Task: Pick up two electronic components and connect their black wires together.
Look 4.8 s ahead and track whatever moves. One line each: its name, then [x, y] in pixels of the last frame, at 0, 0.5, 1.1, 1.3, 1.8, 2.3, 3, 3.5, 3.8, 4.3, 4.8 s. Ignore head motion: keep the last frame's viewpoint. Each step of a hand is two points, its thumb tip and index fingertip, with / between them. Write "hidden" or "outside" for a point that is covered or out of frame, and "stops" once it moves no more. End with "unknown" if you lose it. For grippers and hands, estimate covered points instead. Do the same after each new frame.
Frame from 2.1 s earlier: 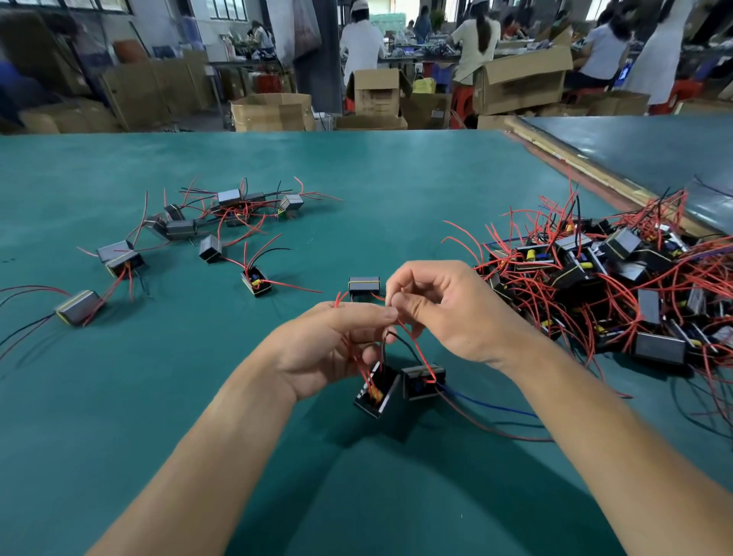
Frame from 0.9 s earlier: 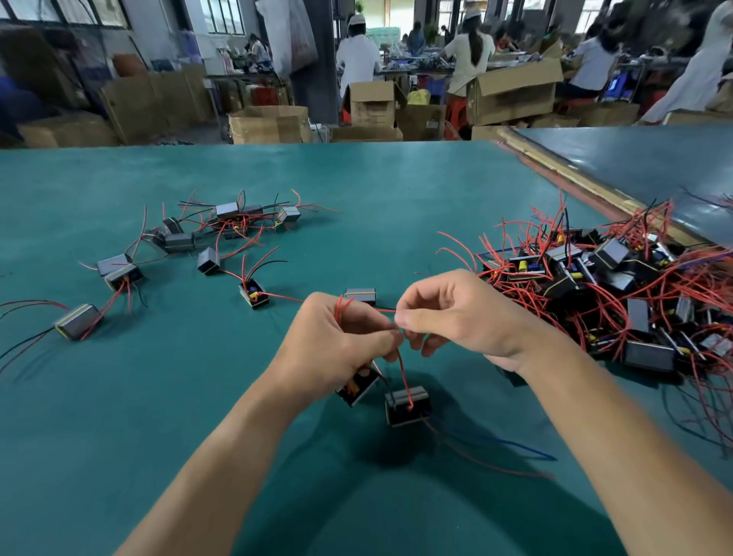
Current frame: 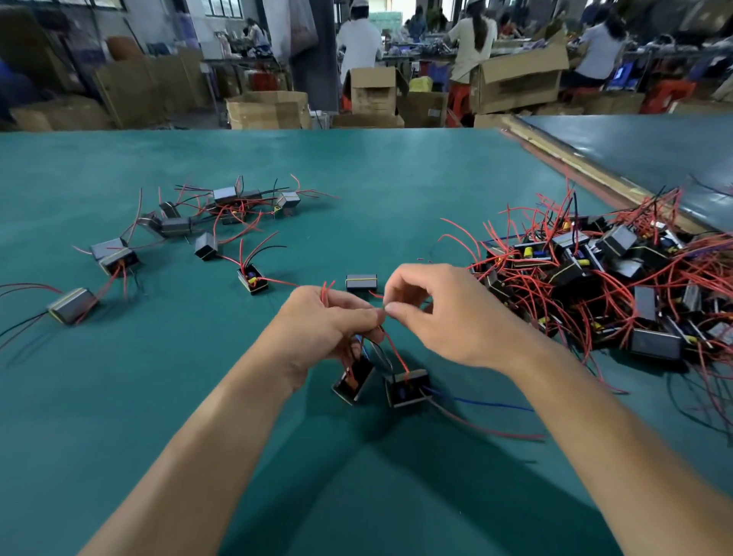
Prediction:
left hand: [383, 319]/[385, 327] [392, 308]/[390, 326] [398, 318]/[397, 325] [388, 315]/[394, 317] [395, 315]/[399, 325] [381, 320]/[389, 327] [396, 308]/[399, 324] [392, 307]/[404, 315] [386, 307]/[404, 311] [395, 312]/[405, 317] [394, 305]/[399, 310]
right hand: [388, 305]/[392, 312] [386, 293]/[398, 321] [396, 300]/[395, 306] [392, 299]/[394, 306] [392, 318]/[398, 321] [382, 311]/[388, 314] [390, 301]/[390, 288] [393, 291]/[393, 306] [395, 293]/[393, 308] stops

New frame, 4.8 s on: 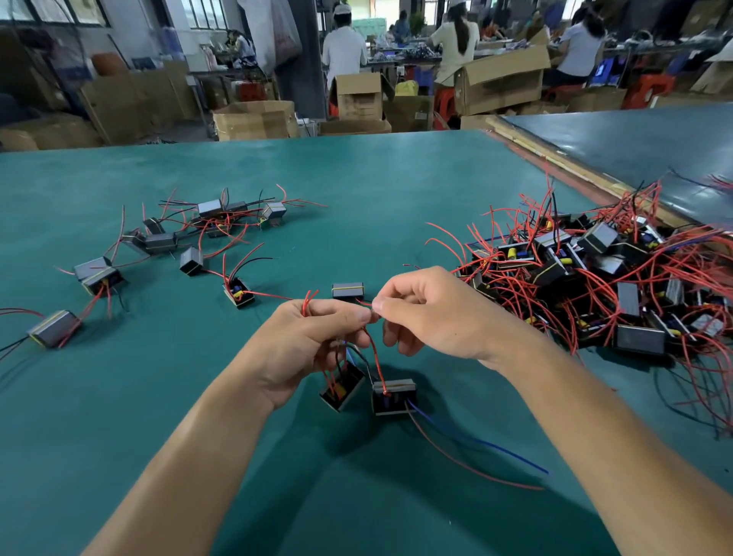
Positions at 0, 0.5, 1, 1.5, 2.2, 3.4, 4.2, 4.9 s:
black component with yellow part and red wires: [341, 386] [340, 384] [341, 388] [342, 392] [340, 398] [327, 370] [380, 325] [468, 253]
gray and black component with blue wire: [394, 398] [394, 396] [394, 397] [393, 399] [395, 399] [371, 374] [404, 330] [462, 286]
left hand: [373, 317]/[380, 320] [372, 315]/[377, 324] [374, 321]/[375, 321] [377, 327]/[374, 342] [375, 338]/[376, 343] [337, 293]/[337, 296] [316, 277]/[308, 292] [274, 282]/[256, 271]
right hand: [372, 301]/[374, 323] [368, 304]/[379, 334] [370, 304]/[381, 337] [367, 310]/[374, 331] [379, 323]/[377, 333] [340, 415]/[330, 363] [378, 345]/[385, 327] [464, 242]/[486, 200]

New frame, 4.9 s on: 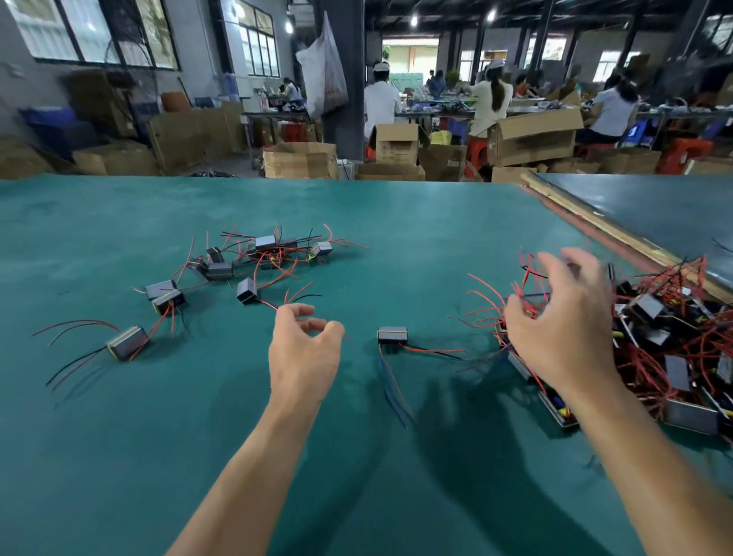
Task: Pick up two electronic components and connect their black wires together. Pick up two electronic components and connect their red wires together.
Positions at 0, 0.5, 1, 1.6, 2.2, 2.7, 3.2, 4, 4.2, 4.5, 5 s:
black component with yellow part and red wires: [522, 314] [579, 275] stops
gray and black component with blue wire: [513, 344] [552, 320] stops
black component with yellow part and red wires: [287, 322] [280, 320] [367, 355] [363, 349] [356, 339] [362, 336] [384, 345] [387, 358] [387, 358] [388, 359] hidden
gray and black component with blue wire: [392, 337] [392, 337] [396, 341] [421, 373] [427, 356] [445, 351] [433, 359] [435, 363] stops
left hand: [330, 320]/[315, 309] [298, 339]/[271, 313] [345, 354]/[342, 348] [320, 324]/[330, 333] [327, 329]/[335, 327] [350, 330]/[343, 316] [403, 391]/[386, 334] [361, 329]/[345, 292] [367, 334]/[360, 318] [401, 376]/[403, 347] [395, 357]/[388, 367]
right hand: [514, 300]/[538, 263] [400, 370]/[401, 340] [436, 377]/[424, 378] [456, 321]/[455, 321] [439, 332]/[434, 341] [462, 311]/[446, 308] [429, 330]/[424, 336] [439, 319]/[434, 341] [448, 313]/[437, 331] [454, 309]/[442, 323] [453, 310]/[444, 331]

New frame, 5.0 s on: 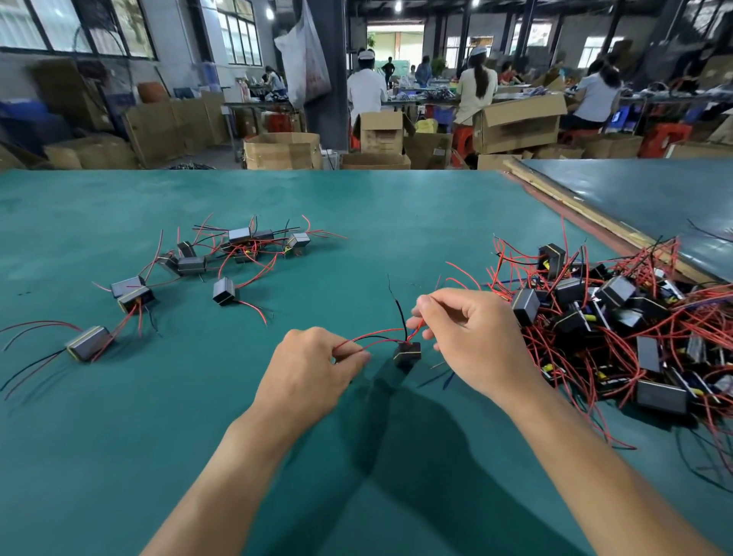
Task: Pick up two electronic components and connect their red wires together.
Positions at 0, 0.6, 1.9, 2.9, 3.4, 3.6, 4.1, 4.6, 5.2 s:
black component with yellow part and red wires: hidden hidden [338, 381] [326, 392] [335, 407] [333, 404] [330, 393] [336, 399] [354, 407]
gray and black component with blue wire: [408, 354] [406, 375] [402, 383] [403, 365] [405, 368] [408, 376] [412, 376] [406, 376] [426, 379]
left hand: [365, 349]/[359, 359] [360, 364]/[354, 373] [331, 356]/[343, 345] [328, 306]/[341, 331] [380, 384]/[378, 375] [367, 356]/[367, 369] [339, 329]/[336, 338] [346, 353]/[347, 357] [347, 360]/[348, 359]
right hand: [422, 299]/[414, 321] [409, 318]/[408, 346] [378, 355]/[411, 381] [399, 327]/[405, 341] [415, 323]/[414, 331] [425, 348]/[399, 352] [421, 388]/[394, 371] [393, 357]/[403, 370] [409, 340]/[426, 348]

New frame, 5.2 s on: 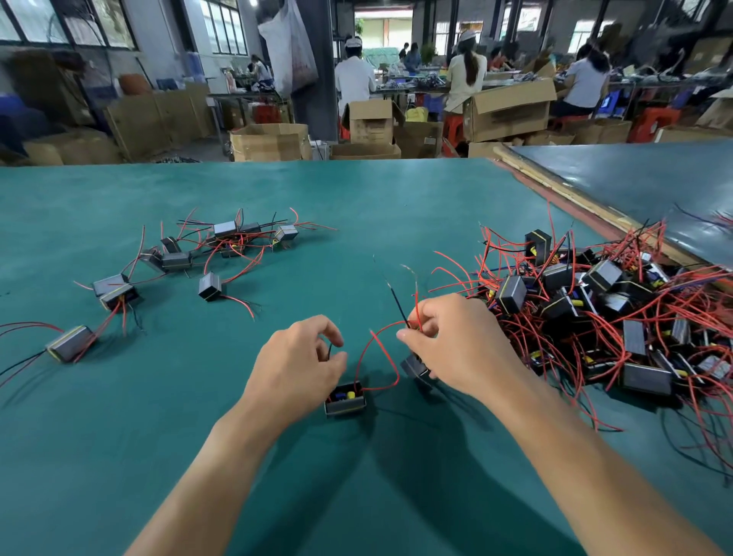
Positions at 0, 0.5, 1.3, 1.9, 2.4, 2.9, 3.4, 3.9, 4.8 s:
black component with yellow part and red wires: [345, 399] [313, 408] hidden hidden hidden hidden hidden hidden hidden
gray and black component with blue wire: [417, 369] [409, 378] [417, 374] [406, 365] hidden hidden hidden [410, 391] hidden
left hand: [337, 352]/[338, 352] [313, 340]/[343, 348] [333, 344]/[354, 346] [356, 348]/[353, 360] [356, 332]/[343, 363] [356, 322]/[337, 363] [355, 322]/[355, 354] [347, 324]/[341, 356] [347, 352]/[351, 358]
right hand: [399, 330]/[416, 338] [394, 335]/[392, 333] [409, 322]/[410, 314] [397, 320]/[416, 339] [399, 336]/[422, 358] [397, 347]/[395, 330] [360, 363]/[371, 358] [393, 332]/[393, 342] [375, 343]/[369, 339]

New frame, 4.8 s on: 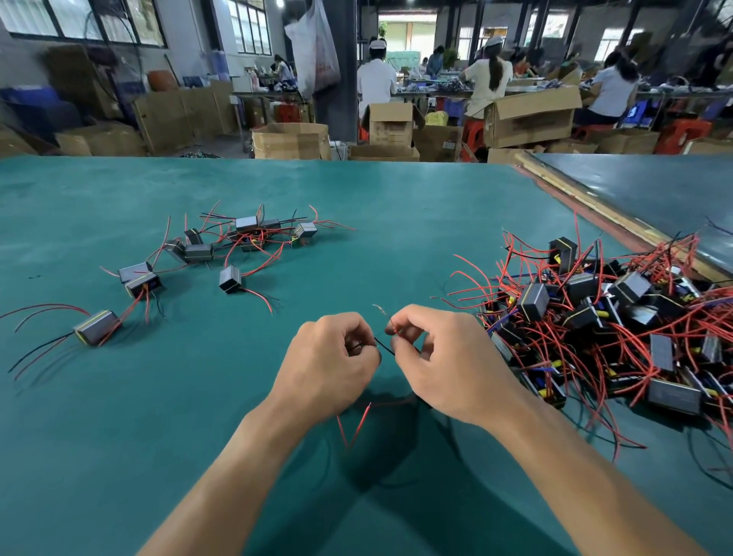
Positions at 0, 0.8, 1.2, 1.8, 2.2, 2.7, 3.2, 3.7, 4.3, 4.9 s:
gray and black component with blue wire: hidden [437, 389] [440, 385] [438, 388] [437, 396] [434, 401] [443, 400] [454, 399] [445, 401] [425, 424]
left hand: [365, 349]/[369, 356] [365, 329]/[367, 335] [359, 302]/[368, 325] [382, 356]/[377, 359] [374, 344]/[378, 350] [381, 345]/[380, 374] [379, 349]/[383, 368] [369, 335]/[375, 337] [378, 340]/[378, 341] [372, 326]/[383, 341]
right hand: [395, 342]/[388, 337] [415, 317]/[406, 323] [419, 313]/[411, 320] [415, 309]/[407, 320] [405, 336]/[397, 327] [393, 353]/[395, 369] [412, 356]/[386, 361] [436, 336]/[417, 346] [418, 381]/[429, 390] [390, 373]/[400, 373]

